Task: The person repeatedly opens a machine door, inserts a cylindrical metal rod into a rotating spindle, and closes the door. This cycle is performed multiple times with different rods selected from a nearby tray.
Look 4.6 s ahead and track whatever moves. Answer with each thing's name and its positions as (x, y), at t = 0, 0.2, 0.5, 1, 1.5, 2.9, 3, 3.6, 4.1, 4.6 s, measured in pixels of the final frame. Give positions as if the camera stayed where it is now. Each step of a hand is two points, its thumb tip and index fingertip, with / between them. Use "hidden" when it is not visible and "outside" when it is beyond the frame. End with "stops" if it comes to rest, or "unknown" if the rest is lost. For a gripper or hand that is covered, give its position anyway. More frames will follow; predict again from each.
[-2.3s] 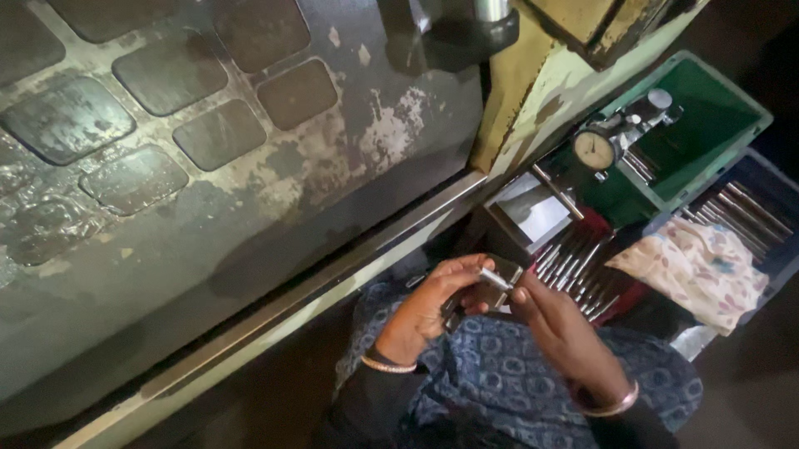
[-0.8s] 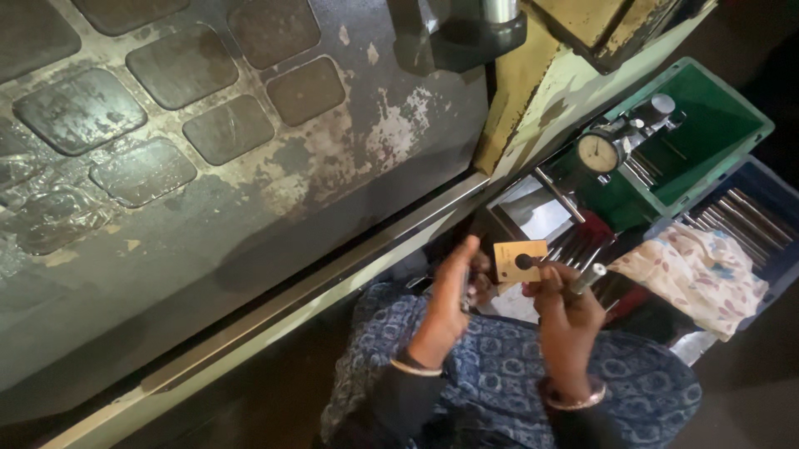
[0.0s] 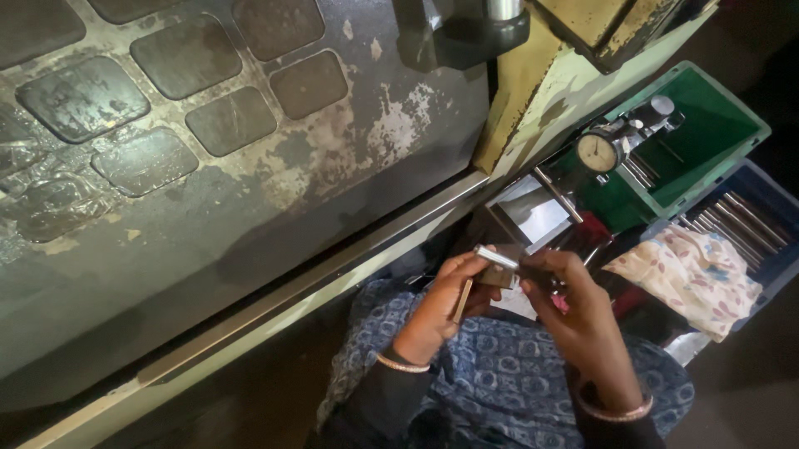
machined shiny steel rod: (509, 264) (509, 266) (509, 274) (577, 274) (477, 318) (627, 210) (656, 179) hidden hidden hidden
square brass-colored slotted gauge: (499, 268) (499, 269) (499, 273) (496, 255) (465, 265) (491, 273) stops
flat metal gauge plate: (462, 301) (456, 300) (452, 300) (459, 292) (453, 267) hidden hidden hidden hidden hidden
left hand: (485, 252)/(503, 260) (481, 252)/(499, 258) (485, 255)/(502, 261) (481, 240)/(494, 254) (451, 225)/(474, 237) (386, 238)/(395, 234) (385, 241)/(394, 237) (382, 250)/(390, 247) (379, 245)/(386, 242) (386, 232)/(393, 231)
right hand: (529, 290)/(536, 263) (522, 295)/(525, 268) (518, 304)/(516, 280) (534, 275)/(533, 274) (491, 302)/(484, 270) (622, 199)/(624, 192) (643, 179)/(654, 175) (613, 163)/(612, 161) (557, 237)/(571, 235) (564, 243)/(562, 253)

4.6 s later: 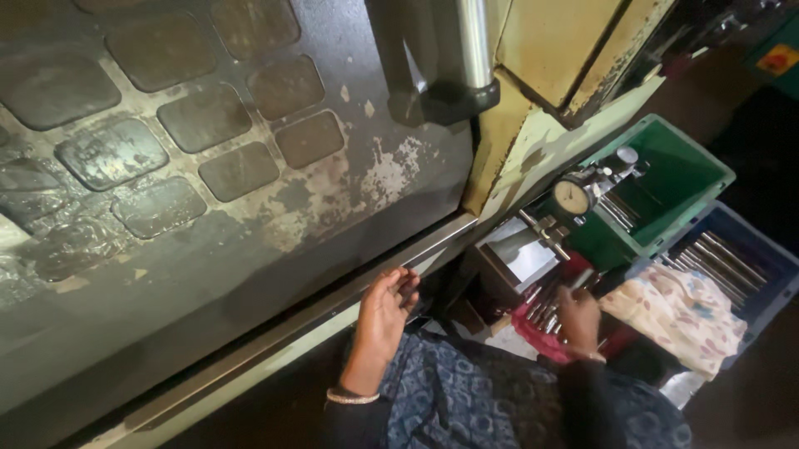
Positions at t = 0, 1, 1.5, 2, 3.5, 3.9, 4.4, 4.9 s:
dark steel rod blank: (577, 284) (489, 115) (496, 111) (514, 102) (509, 106) (512, 109) (522, 114) (518, 116)
left hand: (392, 275)/(398, 274) (423, 373)/(428, 343) (410, 290)/(419, 274) (411, 189)/(411, 178) (397, 179)/(400, 154) (395, 176)/(399, 150) (395, 175)/(396, 158) (395, 177)/(396, 159)
right hand: (563, 285)/(561, 295) (472, 82)/(485, 51) (477, 80)/(491, 51) (468, 69)/(487, 44) (458, 78)/(485, 50) (493, 69)/(485, 48) (532, 72)/(496, 47) (510, 66)/(480, 55)

